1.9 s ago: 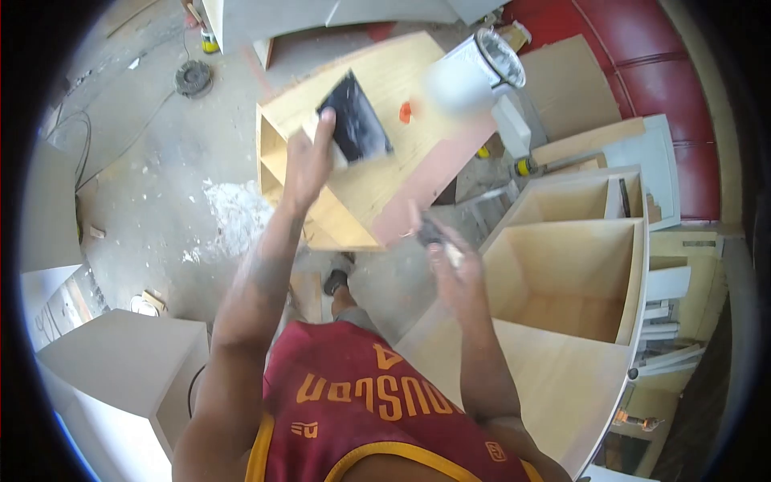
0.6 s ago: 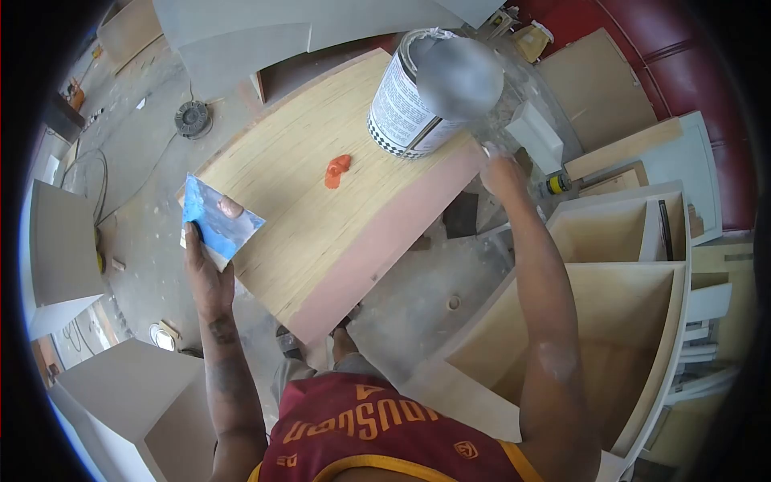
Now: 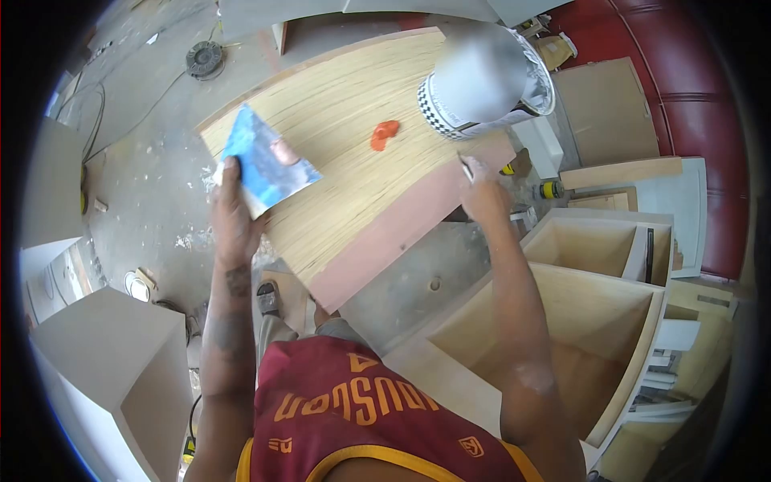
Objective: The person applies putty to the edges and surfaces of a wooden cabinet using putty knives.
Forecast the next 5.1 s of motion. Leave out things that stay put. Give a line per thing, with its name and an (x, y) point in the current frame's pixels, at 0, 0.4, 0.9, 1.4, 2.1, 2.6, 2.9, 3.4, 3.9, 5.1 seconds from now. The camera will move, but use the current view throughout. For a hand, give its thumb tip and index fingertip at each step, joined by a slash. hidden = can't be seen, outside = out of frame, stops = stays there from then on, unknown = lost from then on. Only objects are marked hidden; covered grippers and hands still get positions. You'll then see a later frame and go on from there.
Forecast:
wide shiny steel putty knife: (267, 163) (256, 166) (218, 274) (207, 308) (364, 257) (292, 135) (288, 134) (291, 134) (294, 134) (288, 142)
smaller smeared gray putty knife: (465, 167) (314, 289) (353, 364) (317, 396) (481, 278) (533, 170) (513, 158) (524, 150) (497, 163) (330, 317)
left hand: (230, 160)/(258, 149) (222, 160)/(251, 150) (175, 259)/(212, 241) (156, 292)/(198, 260) (340, 240)/(324, 263) (269, 123)/(280, 121) (261, 123)/(274, 122) (262, 124)/(274, 118) (262, 126)/(281, 127) (261, 133)/(279, 128)
right hand: (466, 177)/(469, 158) (323, 304)/(320, 277) (338, 391)/(357, 345) (328, 406)/(321, 385) (494, 295)/(494, 269) (532, 182)/(539, 162) (512, 172)/(520, 154) (525, 160)/(527, 146) (498, 177)/(501, 159) (316, 332)/(324, 305)

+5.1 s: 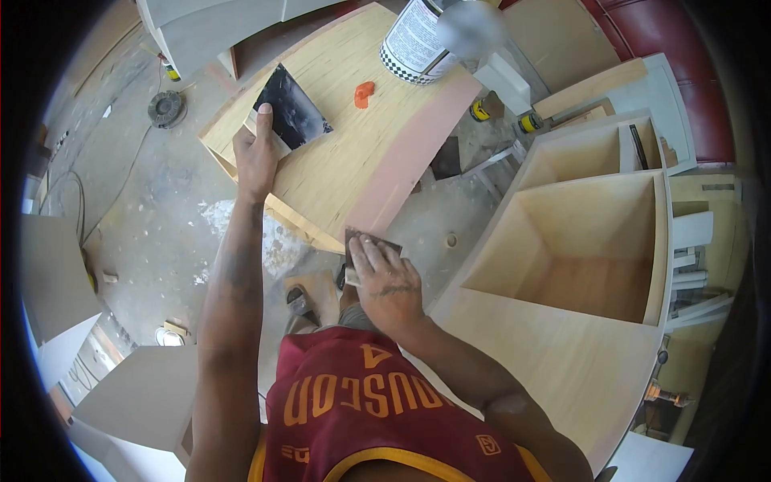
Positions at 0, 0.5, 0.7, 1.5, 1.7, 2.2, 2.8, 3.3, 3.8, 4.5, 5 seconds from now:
wide shiny steel putty knife: (289, 112) (311, 216) (302, 215) (369, 131) (328, 133) (284, 127) (281, 129) (279, 130) (287, 223) (286, 163) (240, 199)
smaller smeared gray putty knife: (367, 252) (423, 234) (379, 259) (456, 177) (450, 226) (423, 158) (422, 140) (365, 246) (420, 284) (492, 80) (444, 99)
left hand: (266, 107)/(277, 106) (269, 203)/(294, 196) (261, 212)/(296, 191) (336, 140)/(345, 138) (295, 134)/(301, 137) (266, 127)/(276, 135) (263, 131)/(275, 146) (261, 132)/(273, 145) (247, 214)/(273, 194) (257, 161)/(274, 147) (211, 206)/(223, 188)
right hand: (359, 272)/(360, 242) (428, 264)/(421, 225) (391, 283)/(368, 269) (461, 212)/(458, 173) (459, 236)/(438, 207) (424, 175)/(427, 150) (431, 154)/(423, 134) (359, 266)/(361, 233) (402, 296)/(391, 258) (496, 91)/(494, 79) (451, 111)/(450, 99)

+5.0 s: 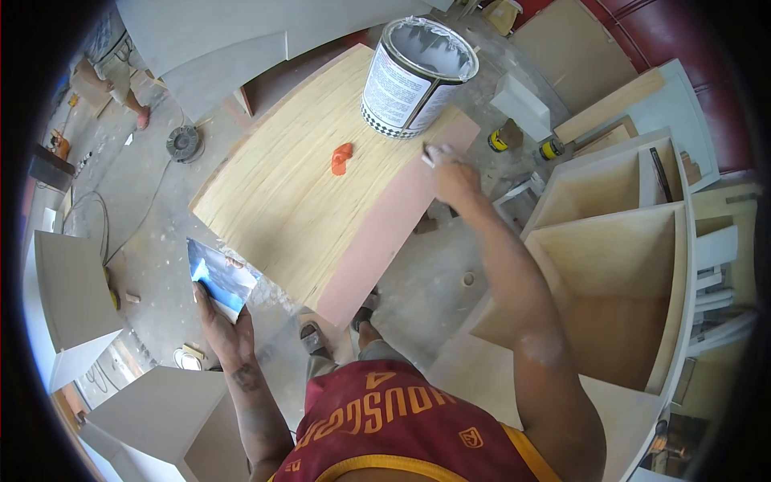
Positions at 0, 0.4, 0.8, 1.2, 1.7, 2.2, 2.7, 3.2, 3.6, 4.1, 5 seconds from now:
wide shiny steel putty knife: (220, 280) (185, 319) (187, 338) (258, 367) (250, 361) (242, 359) (218, 371) (217, 373) (259, 370) (228, 273) (270, 217)
smaller smeared gray putty knife: (429, 154) (338, 281) (297, 366) (312, 424) (331, 392) (354, 345) (341, 325) (301, 376) (299, 408) (462, 252) (437, 242)
left hand: (195, 287)/(205, 269) (162, 325)/(172, 305) (161, 345)/(176, 322) (225, 364)/(247, 346) (227, 370)/(246, 356) (220, 365)/(237, 382) (200, 377)/(218, 391) (203, 379)/(216, 369) (234, 367)/(251, 355) (201, 275)/(217, 254) (269, 232)/(264, 210)
right hand: (435, 168)/(436, 152) (349, 300)/(345, 269) (308, 387)/(298, 356) (319, 432)/(304, 414) (352, 408)/(329, 393) (354, 366)/(338, 342) (348, 344)/(341, 313) (313, 388)/(304, 362) (312, 418)/(292, 398) (455, 268)/(464, 246) (440, 257)/(438, 234)

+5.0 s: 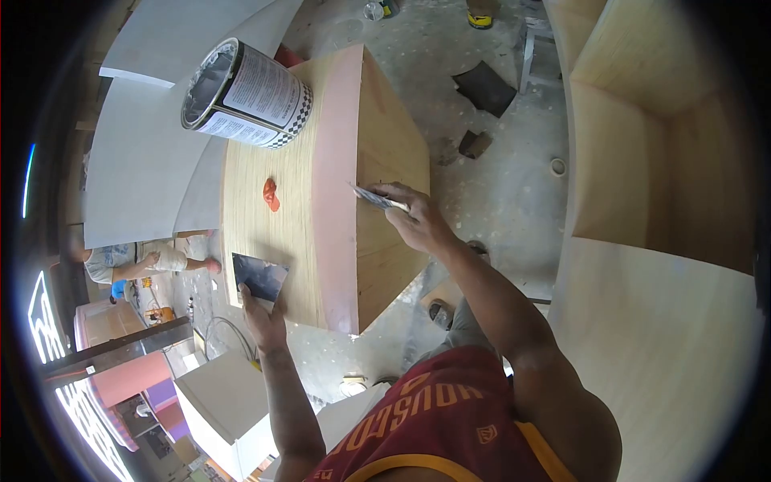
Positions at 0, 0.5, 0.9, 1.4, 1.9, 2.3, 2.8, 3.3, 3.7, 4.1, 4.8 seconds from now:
wide shiny steel putty knife: (258, 280) (258, 281) (248, 299) (268, 384) (260, 377) (279, 314) (245, 278) stops
smaller smeared gray putty knife: (377, 199) (378, 288) (386, 348) (319, 405) (366, 349) (416, 276) (374, 208) (382, 201) (403, 195) (414, 201) (395, 191)
left hand: (262, 290)/(251, 278) (252, 287)/(255, 275) (230, 312)/(240, 290) (241, 390)/(252, 366) (244, 391)/(270, 385) (258, 330)/(273, 331) (240, 285)/(231, 279) (258, 290)/(220, 284) (258, 290)/(230, 283) (265, 287)/(239, 278) (265, 288)/(232, 279)
right hand: (394, 211)/(372, 191) (394, 292)/(367, 279) (395, 358)/(376, 342) (345, 411)/(319, 407) (387, 358)/(379, 340) (420, 294)/(410, 270) (386, 220)/(376, 192) (396, 212)/(377, 186) (404, 212)/(398, 185) (417, 213)/(404, 189) (397, 206)/(394, 177)

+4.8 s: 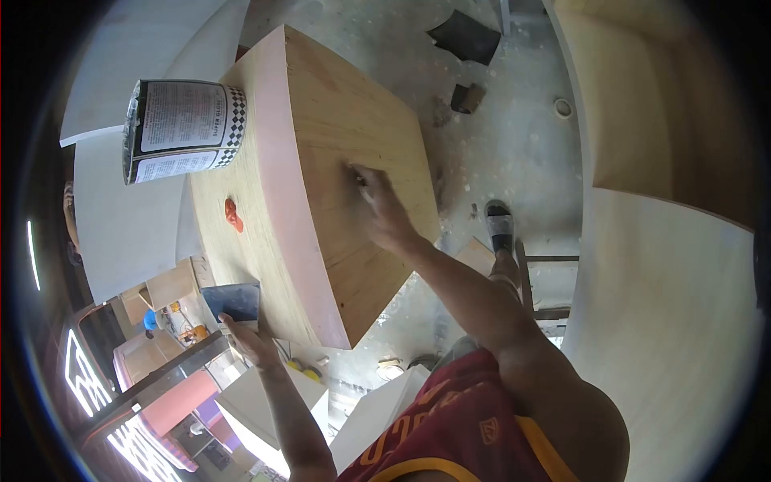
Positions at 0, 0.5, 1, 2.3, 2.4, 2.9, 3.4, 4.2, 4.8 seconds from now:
wide shiny steel putty knife: (231, 304) (233, 304) (238, 323) (272, 438) (224, 407) (230, 350) (214, 266) (221, 267) (222, 269)
smaller smeared gray putty knife: (359, 180) (364, 176) (294, 319) (364, 279) (369, 276) (344, 335) (444, 192) (389, 150) (387, 190)
left hand: (256, 310)/(219, 311) (255, 314)/(221, 314) (211, 335)/(222, 318) (245, 444)/(264, 417) (202, 417)/(222, 397) (222, 373)/(252, 371) (196, 280)/(205, 267) (232, 280)/(210, 273) (233, 279)/(216, 270)
right hand: (366, 196)/(353, 164) (362, 174)/(366, 174) (311, 331)/(272, 299) (356, 347)/(340, 317) (394, 301)/(399, 254) (359, 339)/(362, 305) (451, 192)/(441, 172) (392, 154)/(387, 147) (386, 197)/(384, 176)

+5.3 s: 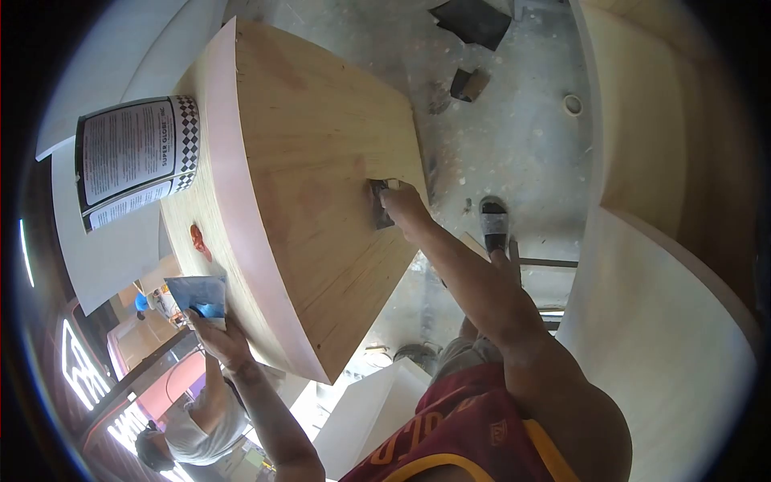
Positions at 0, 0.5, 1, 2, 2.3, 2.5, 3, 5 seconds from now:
wide shiny steel putty knife: (199, 298) (199, 298) (203, 299) (245, 470) (215, 466) (239, 477) (214, 341) (218, 323)
smaller smeared gray putty knife: (382, 202) (370, 208) (362, 274) (297, 428) (318, 448) (308, 451) (361, 374) (401, 291)
left hand: (216, 310)/(189, 304) (220, 311)/(191, 308) (216, 308)/(192, 301) (220, 468)/(222, 453) (213, 476)/(229, 468) outside/(261, 481) (199, 354)/(214, 342) (204, 343)/(211, 320)
right hand: (382, 202)/(375, 191) (367, 214)/(366, 197) (372, 283)/(351, 265) (325, 429)/(295, 441) (327, 460)/(312, 431) (315, 458)/(300, 432) (372, 381)/(351, 368) (401, 301)/(387, 277)

